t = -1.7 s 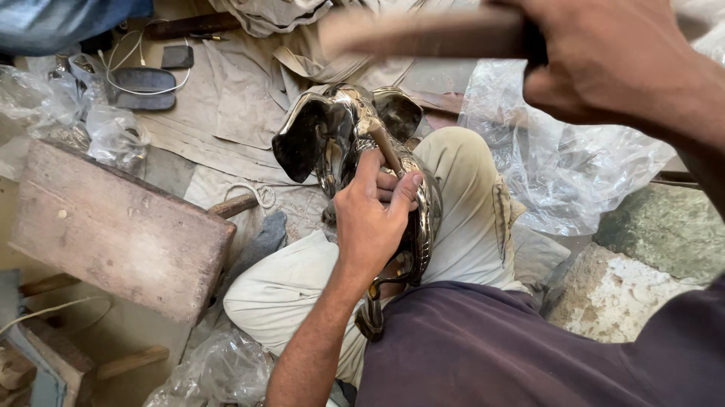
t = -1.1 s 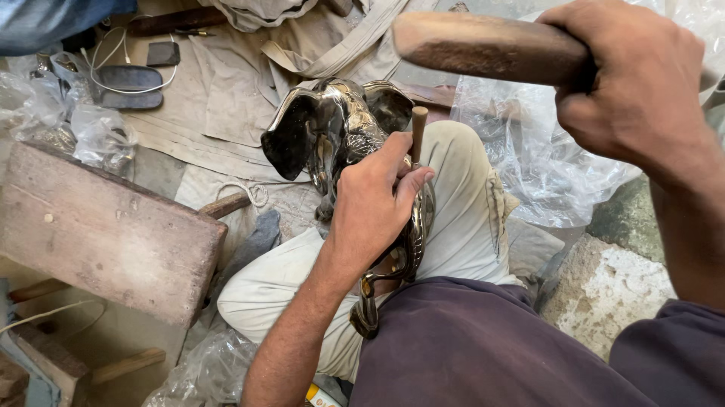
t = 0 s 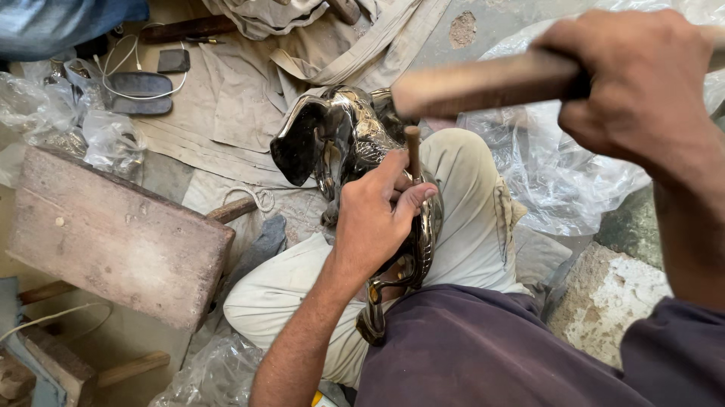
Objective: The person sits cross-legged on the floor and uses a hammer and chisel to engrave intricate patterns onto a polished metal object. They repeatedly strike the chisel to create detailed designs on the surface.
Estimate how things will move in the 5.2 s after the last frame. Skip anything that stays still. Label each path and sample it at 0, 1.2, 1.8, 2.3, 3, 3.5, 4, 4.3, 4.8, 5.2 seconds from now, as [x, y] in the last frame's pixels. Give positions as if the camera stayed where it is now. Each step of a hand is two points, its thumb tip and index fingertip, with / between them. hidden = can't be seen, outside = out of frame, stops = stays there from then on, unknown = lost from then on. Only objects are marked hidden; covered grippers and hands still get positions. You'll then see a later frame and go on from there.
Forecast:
polished metal elephant statue: [362, 164] [285, 244] [279, 236] [293, 235] [363, 181] [349, 179] [351, 180] [348, 199] [337, 235] [330, 274]
thin engraving chisel: [413, 156] [403, 286] hidden hidden [349, 208] [345, 224] [273, 164] [263, 166] [336, 198] [362, 233]
left hand: [437, 184]/[414, 173] [382, 331]/[352, 317] [298, 320]/[307, 301] [317, 330]/[304, 289] [401, 305]/[369, 264] [393, 295]/[362, 257] [393, 292]/[369, 266] [390, 285]/[364, 267] [309, 309]/[305, 300] [266, 343]/[267, 333]
right hand: [565, 82]/[544, 49] [409, 267]/[410, 254] unknown

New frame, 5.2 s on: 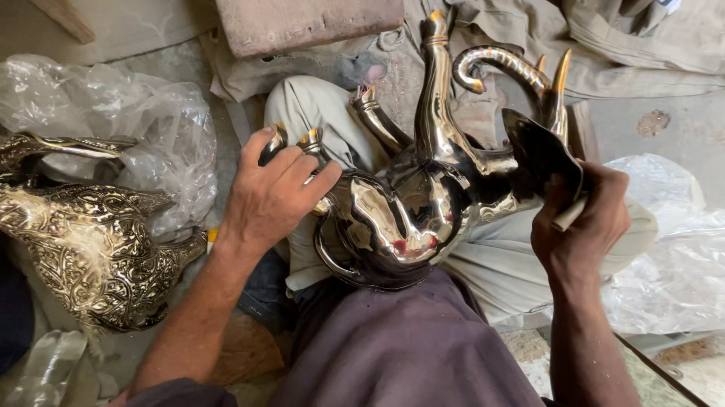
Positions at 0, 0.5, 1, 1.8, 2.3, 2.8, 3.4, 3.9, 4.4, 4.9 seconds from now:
polished metal elephant statue: [436, 192] [431, 177] [444, 155] [427, 145] [424, 149] [430, 151] [429, 158] [435, 169] [433, 171] [431, 159]
thin engraving chisel: [569, 215] [547, 198] [525, 180] [475, 161] [476, 161] [493, 175] [500, 201] [500, 238] [497, 251] [485, 199]
left hand: [321, 170]/[335, 164] [331, 181]/[338, 173] [346, 144]/[345, 145] [369, 126]/[364, 133] [358, 136]/[355, 145] [342, 148]/[339, 160] [343, 144]/[343, 151] [341, 154]/[340, 164] [337, 155]/[340, 163] [328, 153]/[335, 161]
right hand: [568, 178]/[586, 178] [531, 213]/[599, 185] [486, 169]/[482, 158] [440, 171]/[446, 166] [445, 176]/[454, 167] [454, 188]/[468, 181] [450, 188]/[467, 187] [464, 215]/[480, 221] [461, 231]/[477, 237] [449, 198]/[458, 189]

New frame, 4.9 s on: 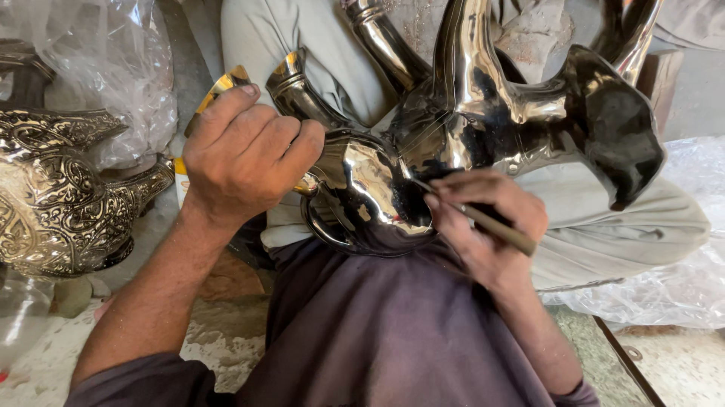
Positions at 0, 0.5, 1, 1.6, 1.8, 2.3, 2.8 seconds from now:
polished metal elephant statue: [431, 147] [395, 143] [374, 147] [370, 149] [382, 150] [404, 148] [404, 147]
thin engraving chisel: [481, 219] [468, 183] [459, 193] [458, 205] [459, 208] [451, 210] [475, 209]
left hand: [290, 115]/[300, 127] [294, 115]/[296, 123] [289, 94]/[291, 109] [290, 86]/[293, 102] [282, 102]/[292, 117] [284, 117]/[292, 128] [279, 115]/[286, 125]
right hand: [438, 205]/[452, 196] [420, 169]/[429, 165] [405, 187]/[420, 181] [407, 202]/[423, 197] [406, 208]/[425, 203] [364, 216]/[379, 202] [428, 213]/[428, 210]

